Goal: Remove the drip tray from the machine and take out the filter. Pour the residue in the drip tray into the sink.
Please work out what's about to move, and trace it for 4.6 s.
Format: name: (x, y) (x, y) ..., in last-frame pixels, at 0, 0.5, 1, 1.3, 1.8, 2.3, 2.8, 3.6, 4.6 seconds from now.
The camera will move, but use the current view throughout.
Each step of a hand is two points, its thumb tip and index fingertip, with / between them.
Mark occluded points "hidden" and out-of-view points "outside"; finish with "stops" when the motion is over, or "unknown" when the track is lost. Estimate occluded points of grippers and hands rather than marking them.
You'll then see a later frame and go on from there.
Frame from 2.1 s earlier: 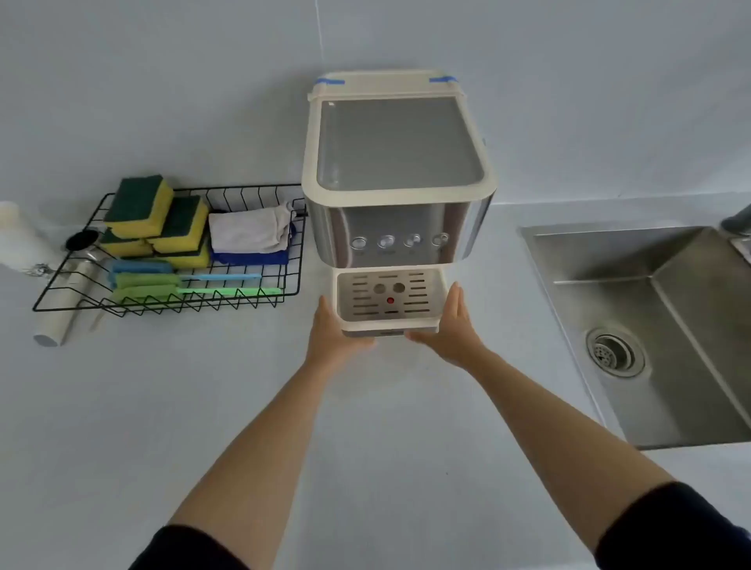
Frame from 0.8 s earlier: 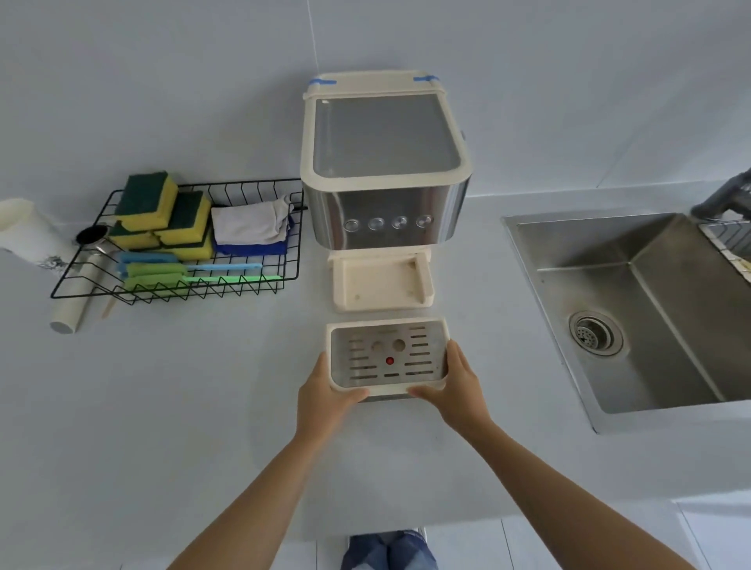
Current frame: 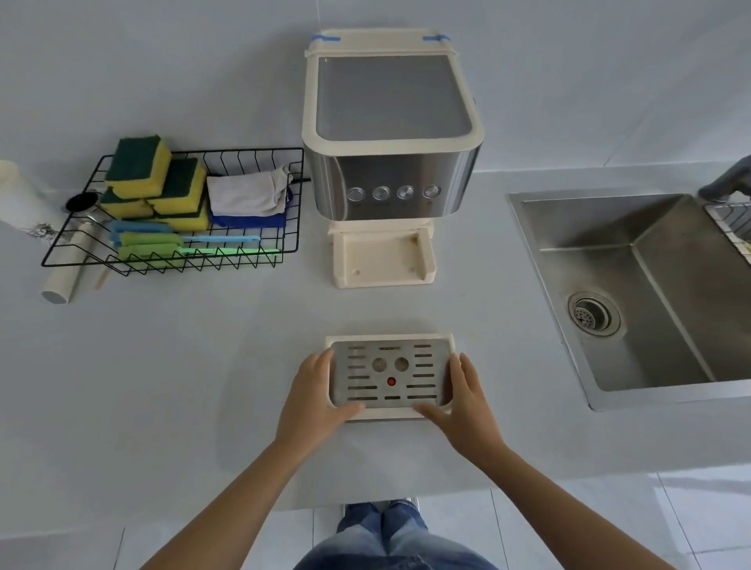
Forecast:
cream plastic drip tray: (390, 378) (393, 378) (393, 378) (393, 378) (393, 378) (393, 378) (393, 378) (387, 368) (631, 281)
slotted metal filter plate: (391, 373) (390, 373) (393, 365) (434, 326) (488, 308) (490, 316) stops
left hand: (364, 401)/(340, 348) (382, 410)/(380, 357) (387, 399)/(381, 352) (428, 358)/(421, 320) (482, 333)/(469, 307) (482, 340)/(472, 306) (405, 358)/(385, 282) (358, 413)/(344, 338) (613, 323)/(581, 259)
right hand: (412, 400)/(437, 351) (408, 407)/(398, 361) (409, 396)/(401, 351) (448, 355)/(442, 317) (506, 336)/(497, 303) (502, 334)/(497, 309) (466, 380)/(479, 304) (416, 415)/(432, 336) (674, 320)/(672, 254)

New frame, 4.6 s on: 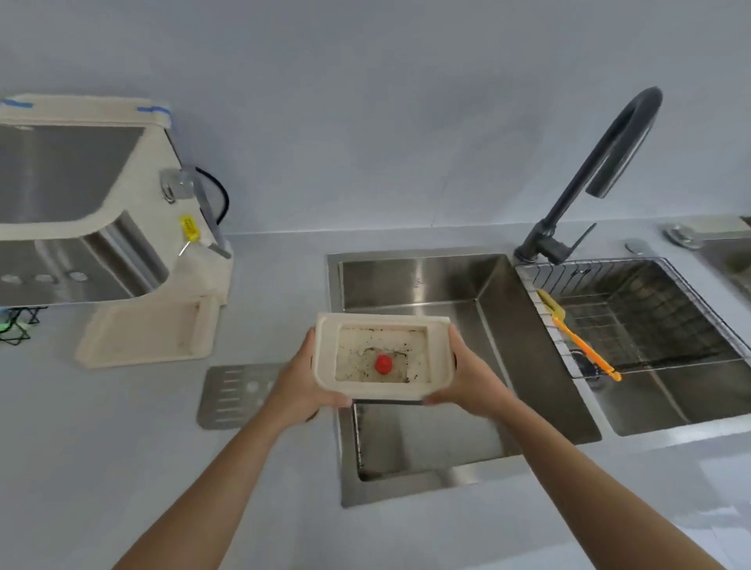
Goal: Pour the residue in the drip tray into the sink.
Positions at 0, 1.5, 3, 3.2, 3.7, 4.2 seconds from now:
cream plastic drip tray: (383, 357) (451, 332) (447, 366) (459, 332) (449, 342) (484, 303)
left hand: (355, 407)/(338, 333) (437, 311)/(421, 285) (446, 318)/(409, 321) (461, 283)/(424, 294) (426, 284)/(403, 303) (437, 276)/(419, 277)
right hand: (416, 402)/(425, 327) (475, 367)/(467, 368) (471, 364)/(464, 375) (486, 344)/(475, 355) (483, 355)/(493, 367) (519, 341)/(530, 296)

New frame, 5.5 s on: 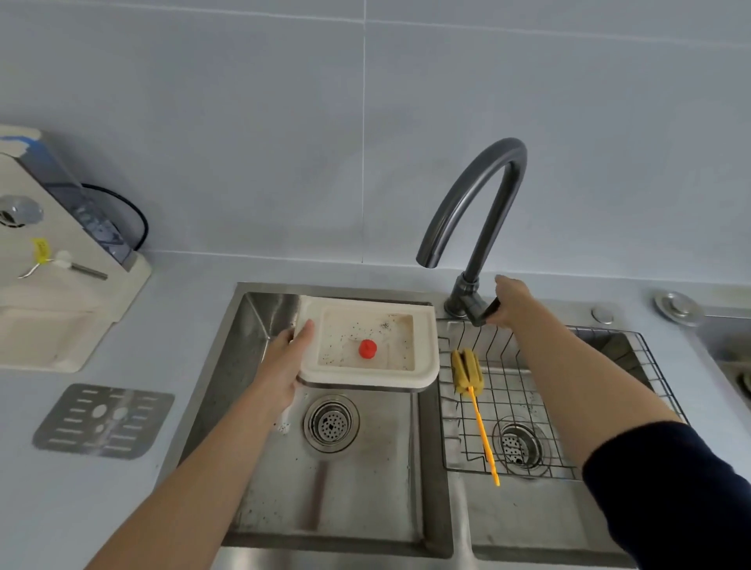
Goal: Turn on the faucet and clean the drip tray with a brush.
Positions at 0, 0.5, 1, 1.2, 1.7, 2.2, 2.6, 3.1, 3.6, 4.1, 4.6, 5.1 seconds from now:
cream plastic drip tray: (367, 343) (375, 339) (380, 340) (380, 342) (379, 347) (384, 356) (375, 369) (384, 347) (381, 346) (405, 353) (426, 357) (434, 349)
yellow sponge brush with orange handle: (474, 402) (474, 402) (474, 402) (474, 402) (480, 400) (489, 372) (437, 364) (463, 375) (451, 354) (477, 356) (456, 356) (464, 348)
left hand: (313, 322)/(316, 327) (321, 319)/(324, 328) (327, 319)/(331, 326) (328, 319)/(332, 326) (326, 325)/(330, 331) (334, 330)/(340, 338) (328, 337)/(333, 346) (336, 321)/(338, 325) (330, 324)/(336, 328) (351, 330)/(360, 334) (371, 330)/(383, 332) (374, 317)/(392, 319)

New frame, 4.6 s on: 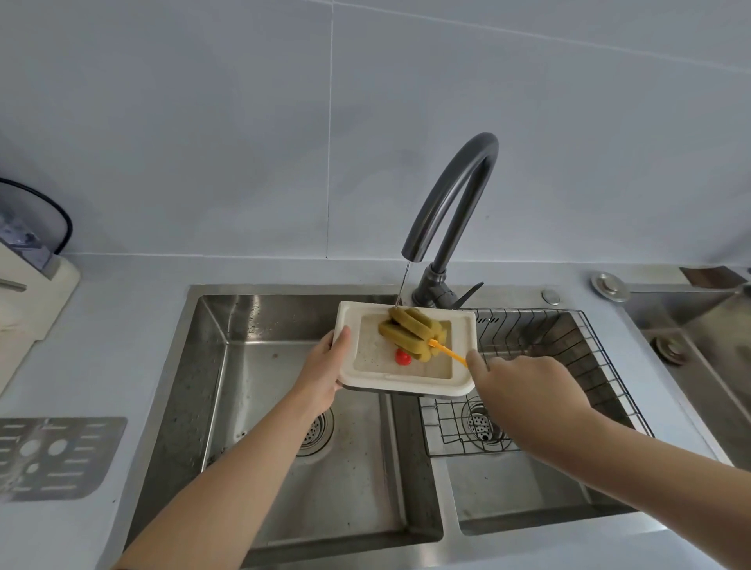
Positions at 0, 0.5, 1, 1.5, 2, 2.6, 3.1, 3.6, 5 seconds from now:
cream plastic drip tray: (405, 349) (413, 341) (408, 342) (375, 323) (358, 318) (394, 345) (408, 354) (371, 327) (421, 304)
yellow sponge brush with orange handle: (440, 347) (448, 338) (415, 336) (385, 342) (401, 339) (419, 330) (458, 328) (452, 364) (465, 346)
left hand: (348, 327)/(360, 328) (351, 313)/(368, 314) (351, 308)/(364, 305) (322, 289)/(327, 278) (316, 273)/(315, 267) (367, 274)/(370, 280) (389, 288)/(391, 292) (347, 278)/(353, 275) (393, 254)/(395, 245)
right hand: (503, 373)/(470, 353) (522, 370)/(472, 328) (480, 359)/(434, 323) (456, 350)/(405, 322) (472, 346)/(420, 317) (527, 382)/(470, 345) (521, 347)/(480, 311) (505, 391)/(470, 354) (526, 399)/(490, 340)

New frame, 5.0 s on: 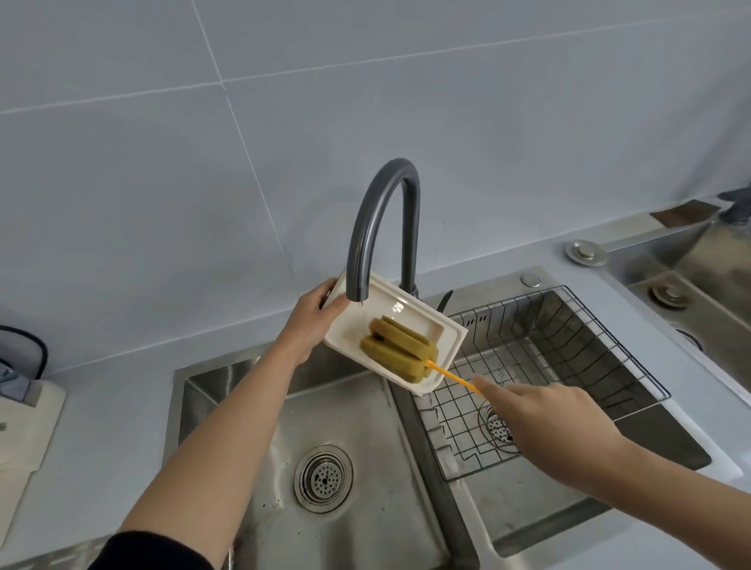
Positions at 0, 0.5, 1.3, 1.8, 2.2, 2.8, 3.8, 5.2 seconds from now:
cream plastic drip tray: (393, 331) (342, 340) (338, 346) (317, 341) (320, 350) (356, 381) (373, 358) (340, 338)
yellow sponge brush with orange handle: (437, 368) (418, 390) (413, 378) (430, 390) (498, 379) (473, 350) (411, 381) (496, 381)
left hand: (351, 291)/(353, 281) (292, 308)/(296, 300) (298, 321)/(294, 312) (267, 326)/(266, 321) (254, 342)/(261, 342) (294, 364)/(302, 367) (317, 332)/(324, 331) (297, 323)/(291, 311)
right hand: (513, 404)/(461, 353) (486, 402)/(436, 367) (472, 384)/(438, 370) (484, 392)/(471, 399) (532, 405)/(522, 408) (515, 394)/(503, 387) (482, 372)/(446, 368) (534, 405)/(537, 424)

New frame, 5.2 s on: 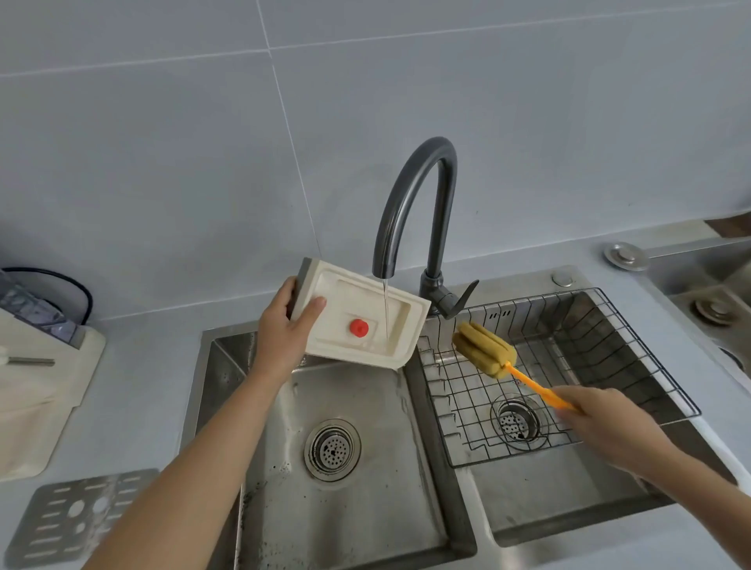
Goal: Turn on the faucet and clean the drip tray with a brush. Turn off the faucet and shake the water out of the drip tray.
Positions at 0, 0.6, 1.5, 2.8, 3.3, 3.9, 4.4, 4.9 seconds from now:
cream plastic drip tray: (361, 315) (376, 328) (367, 334) (337, 377) (309, 440) (310, 447) (319, 398) (322, 427)
yellow sponge brush with orange handle: (515, 373) (477, 372) (467, 389) stops
left hand: (321, 295)/(316, 283) (316, 304)/(325, 310) (305, 320)/(316, 325) (281, 366)/(281, 349) (271, 484)/(265, 412) (284, 419)/(275, 416) (289, 375)/(277, 376) (293, 410)/(286, 419)
right hand: (551, 403)/(552, 421) (489, 394)/(486, 403) (443, 316)/(471, 277) (383, 432)/(380, 341) (345, 474)/(340, 420) (342, 458)/(339, 473) (356, 396)/(358, 419) (363, 405)/(367, 441)

